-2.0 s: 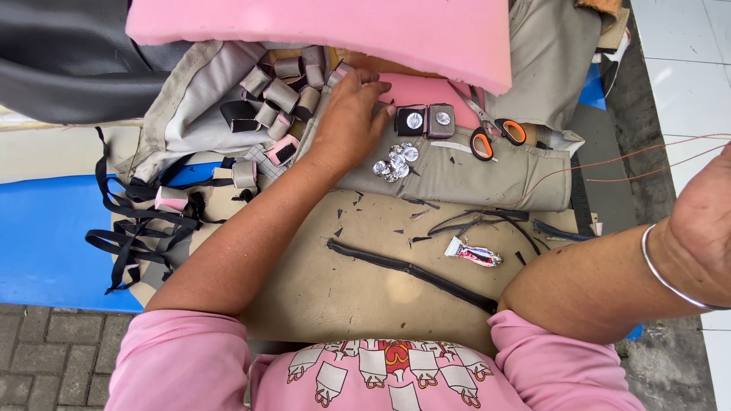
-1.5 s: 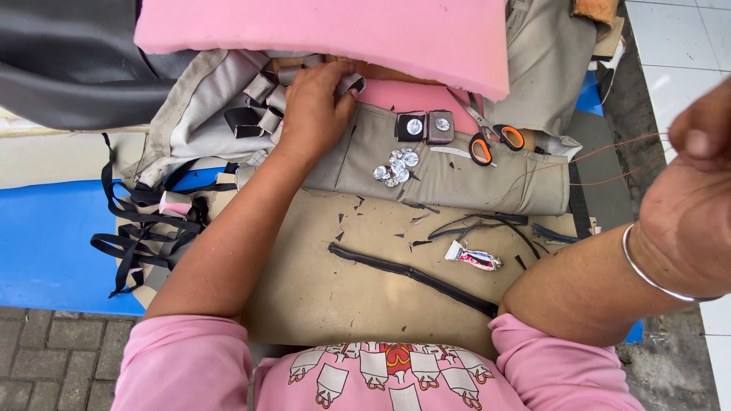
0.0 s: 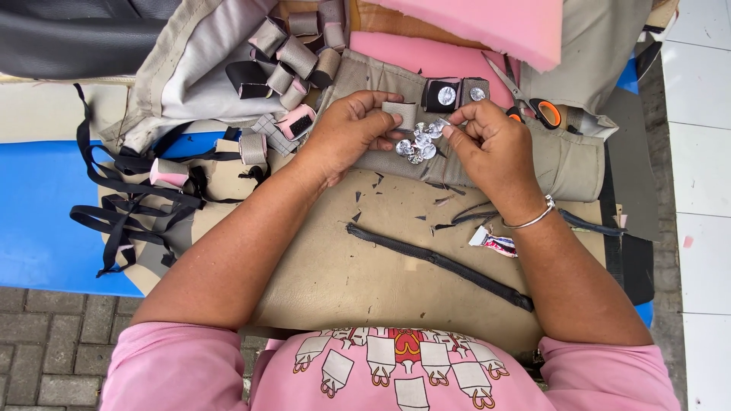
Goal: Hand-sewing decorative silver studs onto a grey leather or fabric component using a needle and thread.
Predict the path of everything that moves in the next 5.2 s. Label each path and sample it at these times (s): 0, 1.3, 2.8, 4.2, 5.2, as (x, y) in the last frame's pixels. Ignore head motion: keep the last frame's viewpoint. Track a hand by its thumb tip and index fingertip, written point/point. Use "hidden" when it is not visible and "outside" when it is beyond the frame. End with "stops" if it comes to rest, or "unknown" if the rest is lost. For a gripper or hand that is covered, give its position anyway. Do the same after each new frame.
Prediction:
grey fabric loop: (399, 115) (423, 122) (424, 121) (408, 109) (412, 121)
round silver stud: (443, 123) (426, 133) (426, 129) (398, 100) (407, 112)
left hand: (399, 120)/(402, 100) (422, 142)/(420, 109) (425, 131)/(427, 107) (394, 97)/(408, 102) (401, 107)/(412, 107)
right hand: (452, 129)/(454, 123) (431, 135)/(435, 131) (436, 129)/(442, 116) (457, 129)/(449, 116) (449, 140)/(439, 134)

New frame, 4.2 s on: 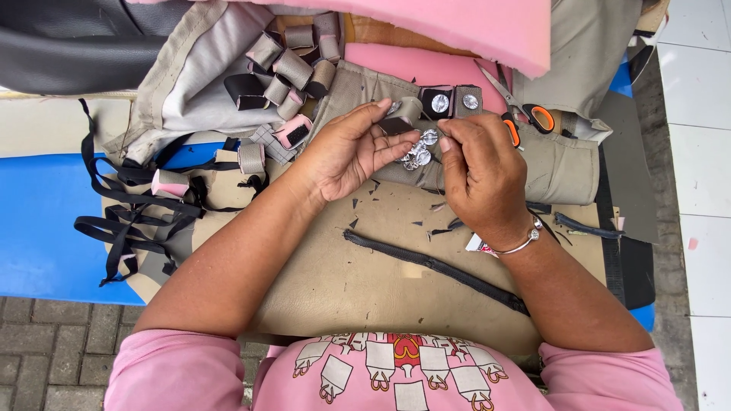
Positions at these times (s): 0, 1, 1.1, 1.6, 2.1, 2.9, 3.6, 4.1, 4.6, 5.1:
sewing needle with orange thread: hidden (413, 133) (413, 132) (419, 131) (408, 117) (467, 66) (538, 3) (487, 40) (441, 73) (400, 103)
grey fabric loop: (402, 115) (406, 127) (406, 126) (404, 114) (406, 116) (401, 127) (411, 144) (380, 109) (362, 88) (376, 101)
round silver stud: (392, 107) (402, 119) (401, 119) (403, 114) (408, 116) (419, 127) (428, 137) (390, 115) (360, 88) (370, 92)
left hand: (388, 105)/(402, 109) (395, 114)/(407, 114) (395, 114)/(406, 114) (398, 111)/(403, 102) (408, 117)/(399, 99) (414, 143)/(408, 116) (421, 157)/(416, 137) (386, 119)/(376, 99) (356, 84)/(351, 79) (367, 88)/(370, 102)
right hand: (449, 134)/(440, 122) (441, 145)/(432, 139) (441, 146)/(433, 138) (436, 144)/(428, 135) (423, 141)/(426, 136) (412, 124)/(414, 109) (503, 42)/(501, 50) outside/(730, 59) (613, 62)/(614, 56) (432, 116)/(428, 113)

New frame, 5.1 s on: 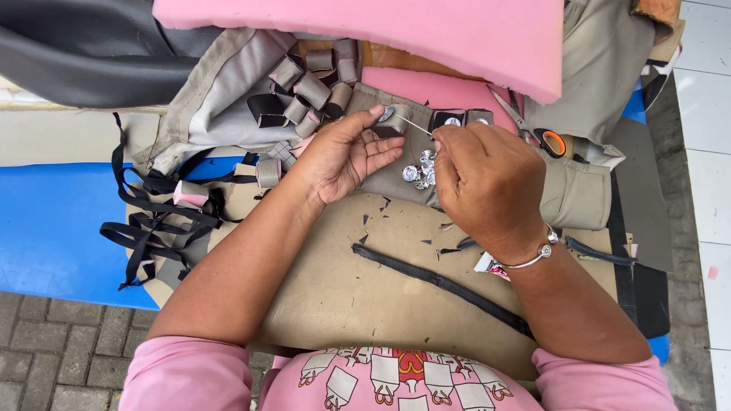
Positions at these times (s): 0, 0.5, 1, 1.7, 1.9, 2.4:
sewing needle with orange thread: (413, 124) (413, 135) (414, 136) (395, 114) (419, 125) (427, 122)
grey fabric loop: (391, 121) (398, 126) (402, 121) (407, 131) (414, 148) (415, 151)
round silver stud: (385, 113) (392, 119) (397, 119) (408, 132) hidden hidden
left hand: (382, 109)/(384, 122) (389, 115)/(394, 127) (394, 118)/(400, 120) (410, 136)/(405, 119) (426, 163)/(421, 136) (427, 167)/(425, 142)
right hand: (444, 137)/(440, 135) (432, 145)/(433, 144) (426, 147)/(424, 141) (426, 135)/(434, 123) (421, 135)/(428, 124) (427, 134)/(429, 134)

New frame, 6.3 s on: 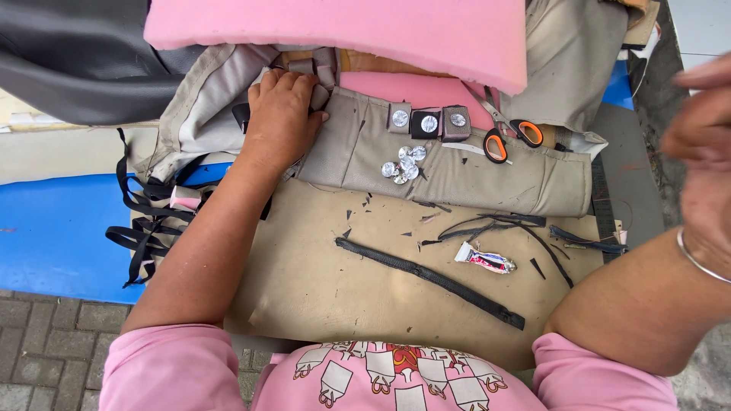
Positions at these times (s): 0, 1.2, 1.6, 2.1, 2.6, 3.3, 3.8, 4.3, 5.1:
sewing needle with orange thread: hidden hidden hidden (366, 155) (358, 148) (355, 140) (355, 146) hidden hidden
round silver stud: hidden hidden (409, 148) (373, 148) (365, 144) stops
left hand: (327, 116)/(315, 79) (353, 146)/(365, 123) (360, 164)/(364, 124) (374, 173)/(375, 137) (368, 162)/(370, 126) (364, 149)/(370, 117) (368, 155)/(369, 125) (366, 148)/(361, 119) (366, 144)/(361, 122)
right hand: (649, 138)/(628, 81) (412, 157)/(402, 147) (418, 153)/(417, 143) (384, 147)/(378, 142) (379, 145)/(371, 139) (377, 143)/(367, 134) (375, 143)/(365, 137) (379, 140)/(378, 127) (366, 159)/(360, 117)

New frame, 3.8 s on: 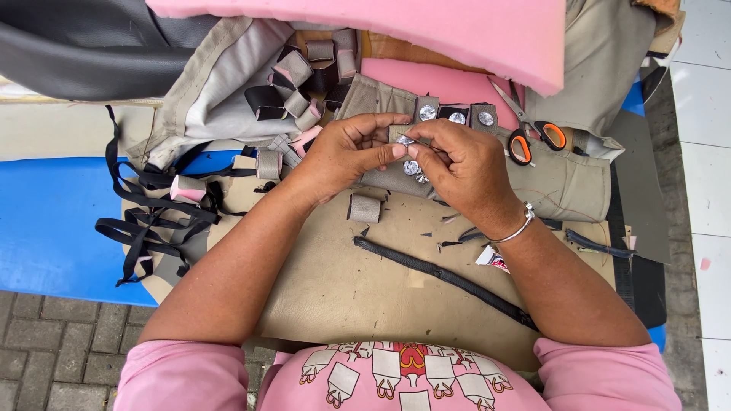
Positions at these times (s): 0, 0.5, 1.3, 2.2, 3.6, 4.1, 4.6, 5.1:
sewing needle with orange thread: (394, 143) hidden hidden hidden hidden (402, 129) (398, 126) (406, 131)
beige-grey fabric loop: (401, 137) (398, 135) (401, 139) (400, 147) (381, 125) (384, 127) (379, 118) (386, 121)
round silver stud: (404, 140) (400, 138) (400, 139) (399, 146) (375, 123) (383, 123) (374, 112) (376, 114)
left hand: (401, 152)/(401, 120) (401, 144)/(395, 113) (401, 140)/(393, 115) (405, 145)/(408, 133) (378, 118)/(386, 113) (377, 110)/(381, 113) (371, 105)/(376, 111) (370, 109)/(384, 127)
right hand: (415, 141)/(406, 133) (417, 137)/(417, 123) (402, 157)/(402, 111) (396, 160)/(395, 127) (433, 140)/(426, 120) (424, 138)/(410, 126) (433, 138)/(413, 124) (431, 143)/(427, 140)

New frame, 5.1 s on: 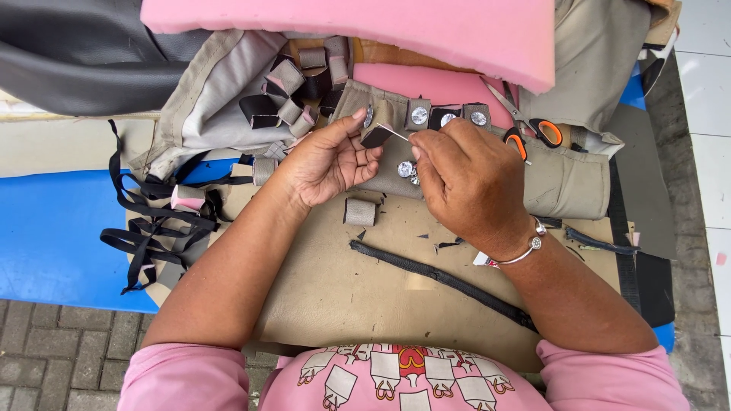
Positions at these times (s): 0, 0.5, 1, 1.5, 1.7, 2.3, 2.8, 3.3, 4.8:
sewing needle with orange thread: (394, 132) (394, 139) (394, 139) (393, 139) (395, 137) (397, 142) (398, 140) (383, 123) (448, 97)
beige-grey fabric loop: (378, 123) (379, 133) (381, 132) (380, 131) (382, 132) (383, 135) (386, 133) (388, 127) (397, 157)
round silver stud: (368, 116) (374, 126) (377, 128) (377, 125) (377, 123) (379, 126) (383, 126) (388, 128) (408, 167)
left hand: (362, 112)/(376, 130) (372, 120)/(378, 130) (373, 125)/(381, 127) (372, 121)/(378, 125) (371, 118)/(378, 129) (372, 119)/(381, 135) (378, 122)/(385, 129) (386, 125)/(384, 107) (408, 169)/(405, 143)
right hand: (419, 144)/(415, 140) (416, 150)/(414, 148) (410, 152)/(415, 158) (408, 149)/(415, 159) (411, 150)/(417, 158) (409, 154)/(415, 156) (407, 154)/(410, 153) (399, 144)/(409, 137) (432, 112)/(433, 123)

